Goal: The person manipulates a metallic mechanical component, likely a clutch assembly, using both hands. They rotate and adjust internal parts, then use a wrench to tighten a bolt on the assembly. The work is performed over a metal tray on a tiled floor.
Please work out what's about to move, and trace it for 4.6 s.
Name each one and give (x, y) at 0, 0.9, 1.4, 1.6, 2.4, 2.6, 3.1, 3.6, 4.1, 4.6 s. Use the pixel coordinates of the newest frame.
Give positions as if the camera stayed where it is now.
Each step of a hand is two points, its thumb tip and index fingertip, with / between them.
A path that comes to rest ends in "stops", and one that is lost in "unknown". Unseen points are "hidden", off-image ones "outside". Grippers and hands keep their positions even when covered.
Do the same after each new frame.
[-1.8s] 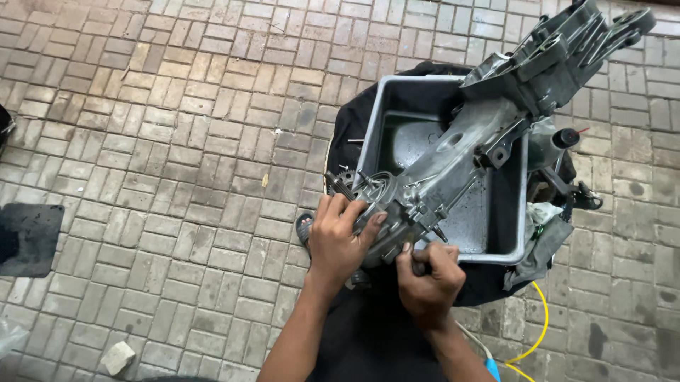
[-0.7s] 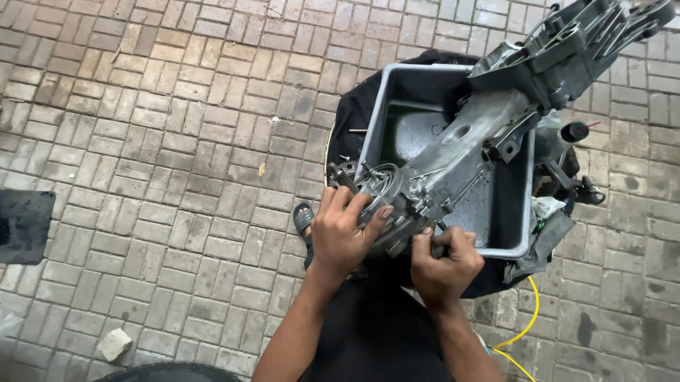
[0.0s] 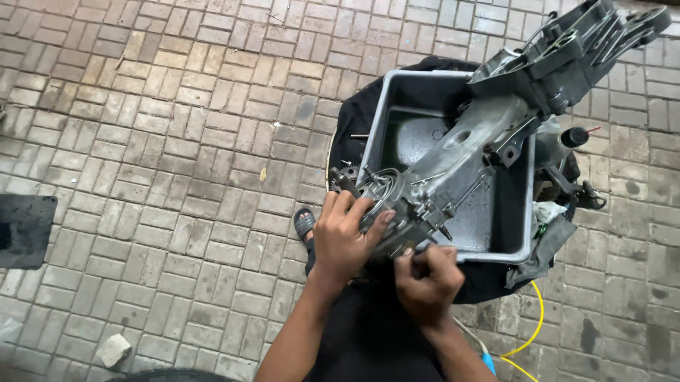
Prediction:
grey metal engine crankcase: (475, 139) (475, 140) (474, 140) (475, 141) (473, 143) (473, 143) (469, 143) (470, 140) (463, 134) (459, 139)
small dark piece of sandpaper: (420, 262) (437, 240) (424, 249) (430, 244) (412, 253) (406, 258) (459, 238) (423, 243) stops
right hand: (412, 249)/(416, 269) (439, 237)/(425, 235) (429, 247)/(420, 246) (430, 244)/(423, 240) (419, 253)/(411, 252) (409, 256)/(400, 259) (455, 248)/(463, 234) (413, 251)/(427, 263) (414, 251)/(429, 256) (416, 250)/(426, 254)

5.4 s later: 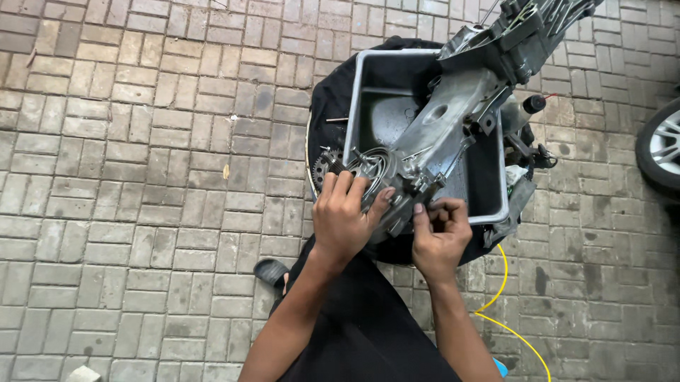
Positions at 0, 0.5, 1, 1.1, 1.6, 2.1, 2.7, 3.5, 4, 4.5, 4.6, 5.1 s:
small dark piece of sandpaper: (428, 206) (442, 207) (434, 222) (433, 223) (421, 223) (419, 226) (437, 209) (431, 217) (424, 229) (420, 242) (421, 230) (418, 242)
right hand: (422, 204)/(432, 206) (430, 214)/(446, 207) (416, 219)/(429, 220) (412, 221)/(424, 221) (410, 223)/(418, 226) (409, 223)/(417, 226) (428, 205)/(437, 209) (413, 220)/(426, 212) (408, 217)/(417, 223) (404, 232)/(411, 238) (408, 217)/(416, 224) (401, 232)/(409, 242)

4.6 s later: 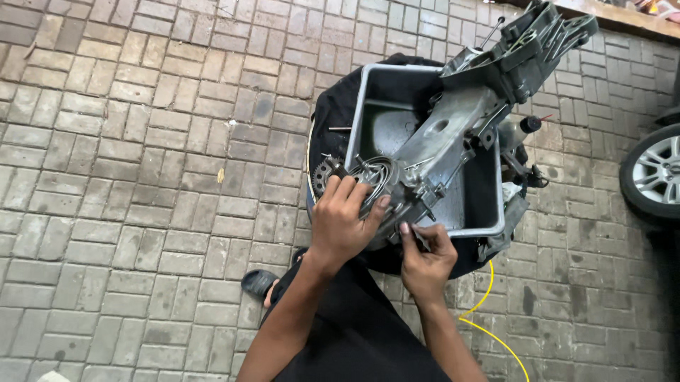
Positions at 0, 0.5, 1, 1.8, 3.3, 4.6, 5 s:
small dark piece of sandpaper: (419, 239) (416, 250) (409, 230) (396, 238) (394, 235) (393, 237) (381, 242)
right hand: (406, 225)/(414, 232) (399, 240)/(407, 249) (401, 226)/(402, 225) (397, 237)/(387, 231) (383, 245)/(396, 224) (386, 247)/(391, 226) (374, 253)/(381, 235)

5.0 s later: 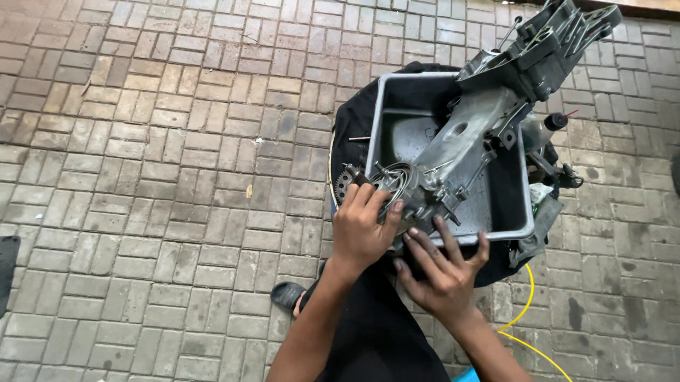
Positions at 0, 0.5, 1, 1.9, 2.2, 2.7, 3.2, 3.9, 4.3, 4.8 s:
small dark piece of sandpaper: (404, 247) (425, 232) (421, 234) (423, 232) (417, 238) (429, 232) (413, 235) (422, 238) (407, 245) (411, 244)
right hand: (398, 259)/(404, 240) (416, 242)/(431, 221) (417, 241)/(427, 224) (406, 251)/(427, 222) (407, 252)/(422, 226) (424, 240)/(433, 220) (417, 245)/(421, 231) (439, 247)/(431, 238) (410, 255)/(405, 250) (421, 248)/(412, 240)

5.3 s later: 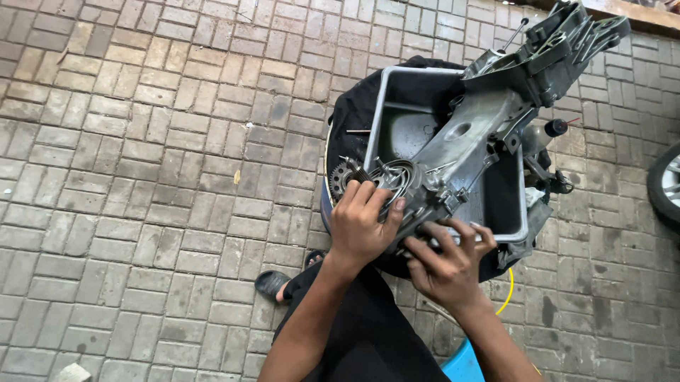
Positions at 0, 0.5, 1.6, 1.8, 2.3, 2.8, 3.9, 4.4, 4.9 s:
small dark piece of sandpaper: (409, 248) (407, 251) (416, 240) (415, 240) (393, 271) (395, 258) (437, 264) (415, 256) (417, 265)
right hand: (417, 249)/(407, 245) (417, 251)/(407, 247) (423, 240)/(413, 237) (425, 239)/(416, 236) (403, 277)/(396, 273) (396, 262)/(398, 253) (428, 285)/(427, 264) (409, 244)/(414, 248) (407, 243)/(411, 252)

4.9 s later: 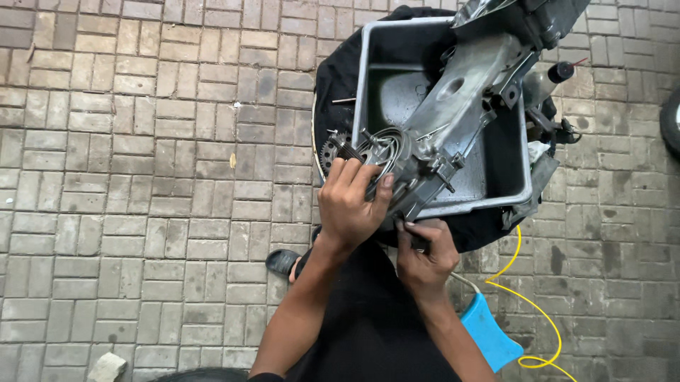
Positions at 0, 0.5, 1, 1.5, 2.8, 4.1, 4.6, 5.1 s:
small dark piece of sandpaper: (414, 240) (399, 219) (401, 227) (402, 229) (407, 230) (402, 220) (394, 225) (389, 230)
right hand: (402, 217)/(407, 227) (396, 207)/(398, 221) (401, 216)/(403, 227) (407, 225)/(405, 235) (403, 223)/(403, 230) (406, 215)/(403, 221) (396, 217)/(393, 221) (383, 220)/(385, 225)

